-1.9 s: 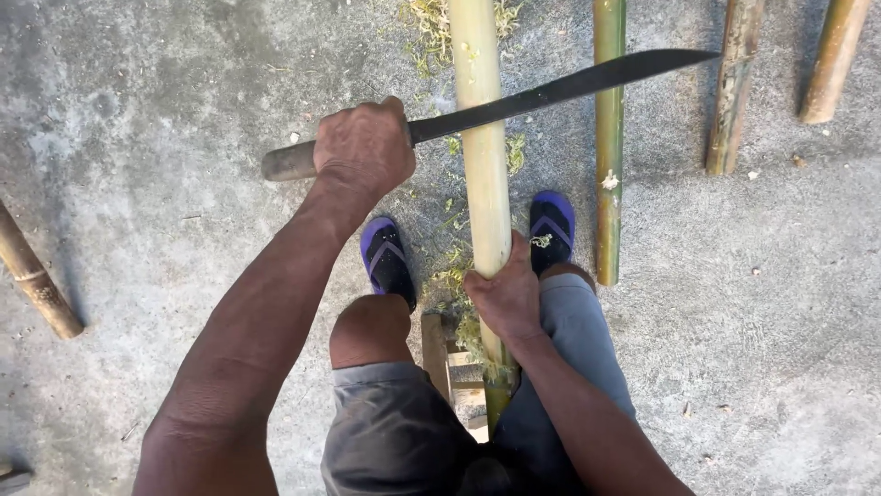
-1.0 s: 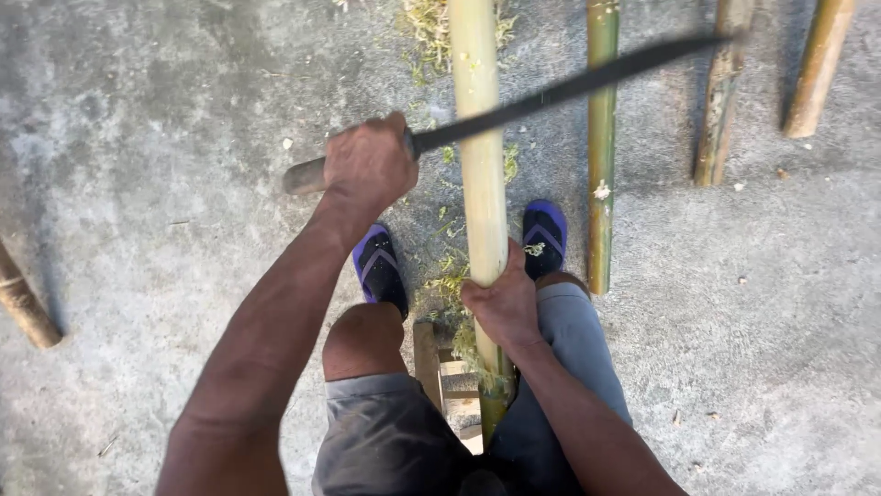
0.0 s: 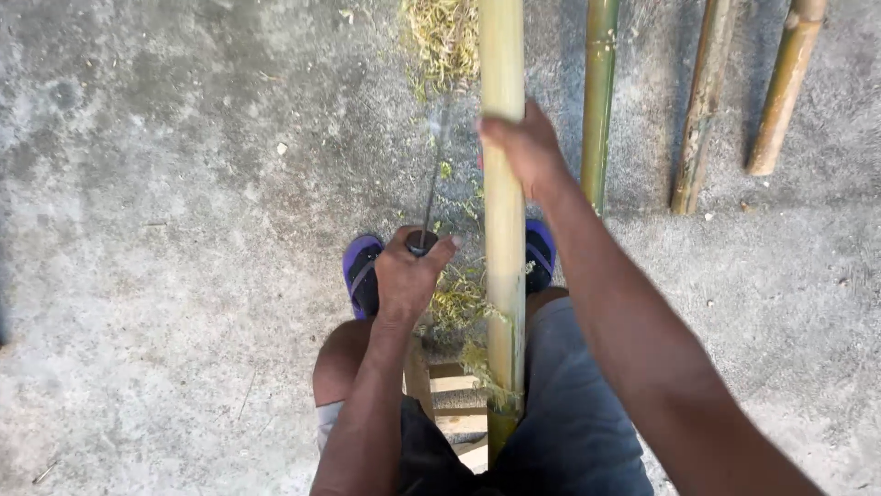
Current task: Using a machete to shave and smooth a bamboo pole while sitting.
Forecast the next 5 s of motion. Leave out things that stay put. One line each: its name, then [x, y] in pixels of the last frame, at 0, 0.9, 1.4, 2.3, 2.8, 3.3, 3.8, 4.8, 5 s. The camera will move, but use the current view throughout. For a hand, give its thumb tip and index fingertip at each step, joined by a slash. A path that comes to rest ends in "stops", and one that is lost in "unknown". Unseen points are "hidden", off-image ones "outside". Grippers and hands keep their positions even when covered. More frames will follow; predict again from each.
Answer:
black-bladed machete: [440, 145] [481, 169] [372, 126] [488, 188] [486, 181] [500, 181] [489, 197] [492, 158] [488, 161]
left hand: [454, 241]/[429, 237] [402, 169]/[385, 164] [406, 214]/[394, 211] [404, 187]/[395, 178] [404, 172]/[396, 165] [412, 178]/[403, 173] [412, 183]/[401, 174] [421, 173]/[413, 159] [417, 178]/[411, 163]
right hand: [476, 117]/[495, 104] [476, 279]/[484, 244] [463, 276]/[491, 243] [481, 280]/[499, 249] [482, 281]/[504, 245] [482, 283]/[502, 249] [485, 282]/[505, 246] [486, 277]/[514, 241] [483, 276]/[516, 240]

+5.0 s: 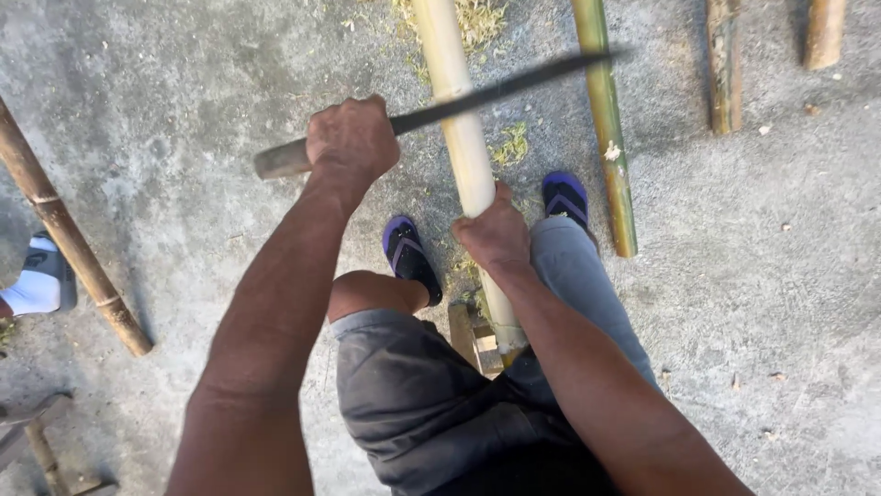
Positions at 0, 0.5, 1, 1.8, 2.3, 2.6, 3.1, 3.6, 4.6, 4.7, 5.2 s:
black-bladed machete: [443, 110] [453, 105] [420, 98] [460, 103] [457, 94] [466, 132] [440, 123] [444, 90] [327, 104] [333, 80] [350, 96]
pale shaved bamboo pole: [463, 135] [464, 139] [457, 133] [459, 132] [460, 132] [461, 129] [463, 134] [462, 123] [461, 111] [467, 114] [476, 127]
left hand: [378, 139]/[373, 127] [377, 144]/[371, 125] [359, 113]/[345, 114] [377, 126]/[374, 125] [373, 117]/[367, 117] [385, 145]/[378, 142] [382, 141]/[375, 129] [379, 142]/[364, 137] [402, 175]/[398, 180] [408, 175]/[407, 181] [423, 172]/[420, 172]
right hand: [464, 223]/[496, 185] [464, 228]/[491, 191] [459, 228]/[490, 192] [457, 231]/[483, 192] [456, 228]/[485, 190] [462, 230]/[489, 189] [464, 224]/[491, 188] [464, 227]/[491, 195] [472, 283]/[489, 245] [470, 277]/[485, 242] [465, 238]/[477, 205]

